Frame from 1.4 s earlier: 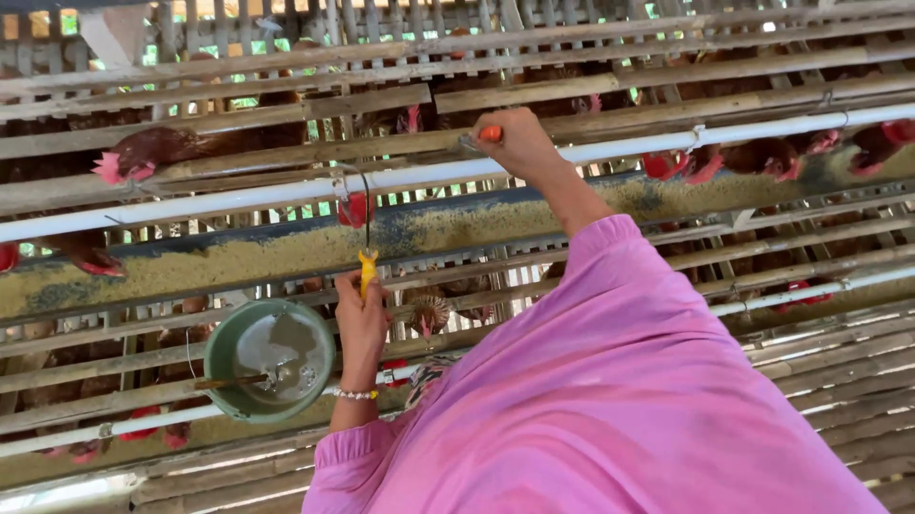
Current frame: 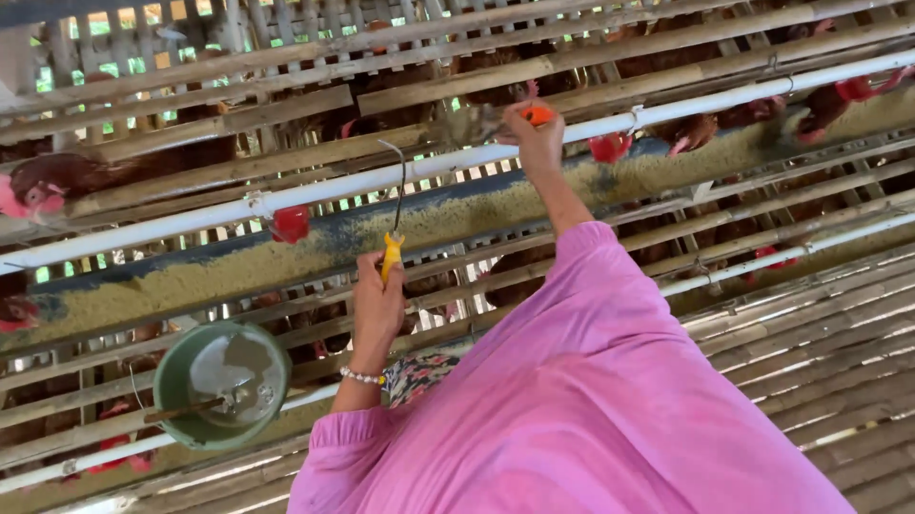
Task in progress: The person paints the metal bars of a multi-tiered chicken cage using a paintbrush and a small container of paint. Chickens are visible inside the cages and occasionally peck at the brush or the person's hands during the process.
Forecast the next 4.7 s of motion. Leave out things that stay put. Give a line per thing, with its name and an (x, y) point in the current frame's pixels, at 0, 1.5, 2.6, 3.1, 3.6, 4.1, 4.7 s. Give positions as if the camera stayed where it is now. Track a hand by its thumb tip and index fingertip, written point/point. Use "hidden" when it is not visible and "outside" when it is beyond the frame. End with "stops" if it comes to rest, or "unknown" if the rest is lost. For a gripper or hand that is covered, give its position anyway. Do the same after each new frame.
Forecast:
paintbrush with orange handle: (493, 121) (581, 100) (525, 67) (584, 102) (590, 100) (554, 57) (453, 57)
yellow-handled metal roller frame: (395, 236) (416, 228) (413, 212) (516, 185) (511, 185) (412, 206) (329, 208)
left hand: (394, 269)/(386, 261) (420, 261)/(413, 253) (419, 245)/(409, 240) (515, 215)/(501, 210) (515, 220)/(498, 215) (426, 240)/(412, 236) (339, 242)/(334, 237)
right hand: (505, 117)/(506, 117) (584, 99)/(580, 92) (517, 78)/(521, 60) (580, 108)/(582, 101) (593, 96)/(595, 92) (555, 67)/(554, 65) (447, 74)/(446, 61)

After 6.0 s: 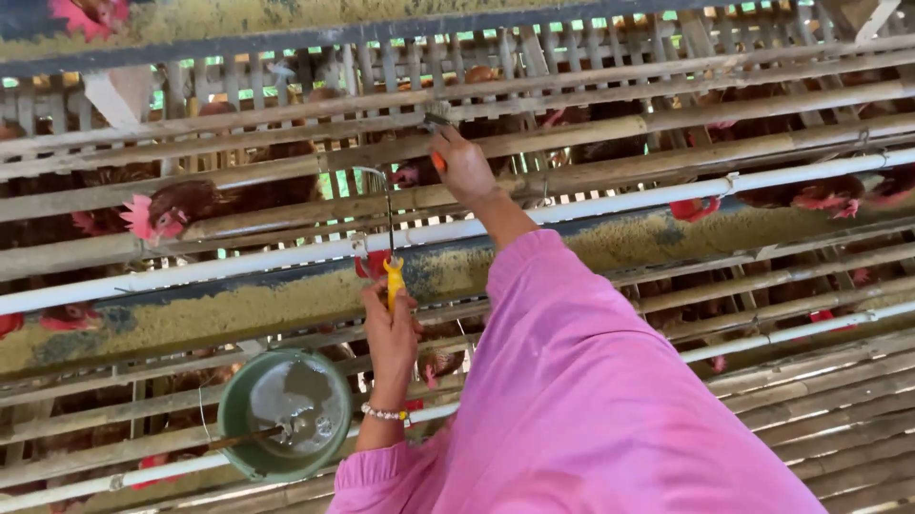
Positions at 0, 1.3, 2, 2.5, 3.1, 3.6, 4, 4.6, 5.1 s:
paintbrush with orange handle: (437, 136) (588, 113) (568, 110) (552, 122) (409, 126) (453, 121) (442, 121) (353, 133) (336, 133)
yellow-handled metal roller frame: (392, 254) (400, 245) (417, 247) (372, 251) (315, 263) (290, 270) (291, 265) (296, 263) (280, 264)
left hand: (395, 293)/(391, 283) (407, 282)/(400, 273) (423, 283)/(414, 276) (377, 288)/(372, 279) (315, 300)/(316, 292) (289, 305)/(292, 300) (292, 305)/(296, 297) (296, 295)/(300, 291) (282, 300)/(285, 293)
right hand: (431, 153)/(435, 155) (599, 119)/(602, 107) (583, 106)/(586, 104) (560, 121)/(570, 122) (413, 122)/(410, 121) (461, 121)/(460, 114) (434, 132)/(430, 129) (353, 147)/(349, 137) (329, 136)/(327, 137)

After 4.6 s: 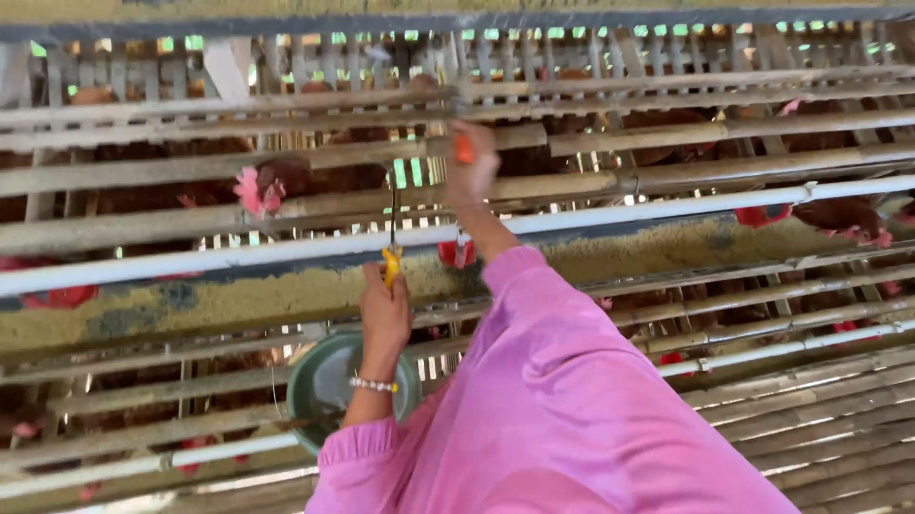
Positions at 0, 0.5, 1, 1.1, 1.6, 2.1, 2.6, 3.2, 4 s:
paintbrush with orange handle: (455, 120) (437, 119) (314, 126) (318, 125) (310, 158) (352, 167) (456, 153) (465, 159) (399, 158)
yellow-handled metal roller frame: (392, 246) (380, 245) (317, 261) (305, 271) (294, 297) (304, 296) (302, 295) (367, 250) (265, 288)
left hand: (392, 277)/(392, 273) (383, 282)/(381, 275) (322, 300)/(320, 290) (315, 313)/(308, 300) (298, 340)/(298, 329) (308, 338)/(306, 327) (302, 335)/(304, 326) (363, 285)/(362, 276) (273, 320)/(272, 314)
right hand: (451, 134)/(452, 124) (430, 122)/(429, 123) (315, 138)/(308, 128) (327, 139)/(320, 127) (309, 180)/(295, 167) (352, 184)/(348, 183) (452, 170)/(447, 173) (479, 173)/(473, 173) (394, 175)/(386, 171)

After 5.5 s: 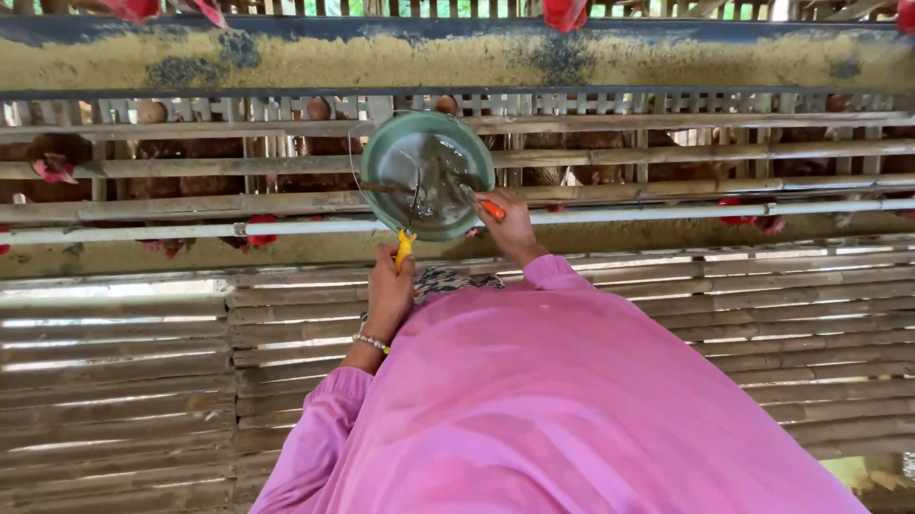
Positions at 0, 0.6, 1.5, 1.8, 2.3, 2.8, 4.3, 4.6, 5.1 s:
paintbrush with orange handle: (470, 196) (476, 218) (458, 209) (460, 200) (462, 242) (459, 234) (456, 195) (467, 221) (443, 112)
yellow-handled metal roller frame: (407, 230) (422, 244) (388, 231) (366, 229) (395, 243) (396, 240) (379, 208) (374, 209) (318, 171)
left hand: (407, 257)/(401, 252) (426, 272)/(417, 268) (381, 262)/(376, 253) (356, 256)/(352, 245) (385, 272)/(381, 262) (391, 265)/(384, 255) (374, 236)/(368, 228) (367, 242)/(362, 230) (289, 204)/(306, 186)
right hand: (478, 208)/(475, 197) (482, 234)/(479, 222) (459, 227)/(459, 219) (456, 207)/(460, 201) (457, 254)/(459, 244) (459, 250)/(459, 240) (458, 224)/(456, 213) (467, 229)/(468, 222) (473, 146)/(467, 147)

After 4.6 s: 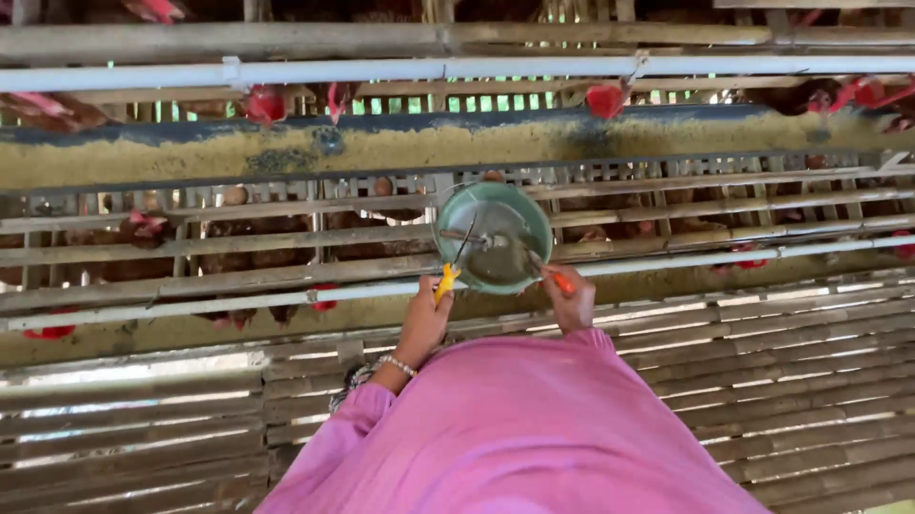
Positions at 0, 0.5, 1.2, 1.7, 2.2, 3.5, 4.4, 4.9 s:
paintbrush with orange handle: (542, 267) (534, 174) (502, 255) (510, 257) (515, 256) (563, 255) outside outside
yellow-handled metal roller frame: (453, 263) (432, 228) (379, 246) (393, 255) (416, 277) (377, 285) (123, 288) (111, 267)
left hand: (450, 293)/(441, 283) (407, 258)/(417, 242) (353, 262)/(364, 260) (363, 287)/(375, 263) (398, 296)/(403, 282) (358, 309)/(364, 288) (119, 325)/(127, 313) (104, 304)/(117, 287)
right hand: (543, 275)/(543, 268) (564, 199)/(558, 201) (530, 284)/(525, 281) (538, 287)/(533, 280) (546, 280)/(541, 275) (591, 287)/(581, 288) outside outside

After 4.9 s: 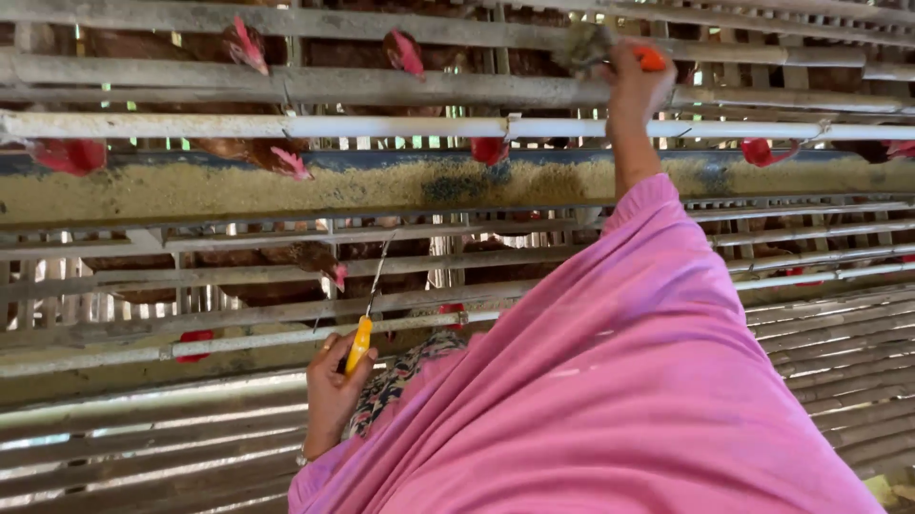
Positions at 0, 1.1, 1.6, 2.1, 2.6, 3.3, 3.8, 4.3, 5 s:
paintbrush with orange handle: (612, 51) (439, 17) (405, 15) (616, 39) (585, 36) (708, 172) (603, 84) (541, 113) (403, 179)
yellow-handled metal roller frame: (367, 314) (338, 320) (322, 319) (346, 293) (384, 241) (565, 79) (589, 93) (540, 136) (580, 117)
left hand: (374, 352)/(368, 332) (360, 357)/(352, 342) (348, 355)/(336, 340) (369, 327)/(355, 312) (398, 282)/(383, 264) (562, 113)/(564, 92) (619, 103)/(601, 109) (562, 125)/(555, 137) (417, 195)/(421, 198)
right hand: (612, 52)/(644, 50) (444, 11)/(444, 10) (410, 5)/(411, 6) (617, 49)/(619, 33) (581, 41)/(587, 38) (727, 188)/(721, 185) (623, 114)/(624, 115) (566, 140)/(539, 136) (596, 133)/(586, 116)

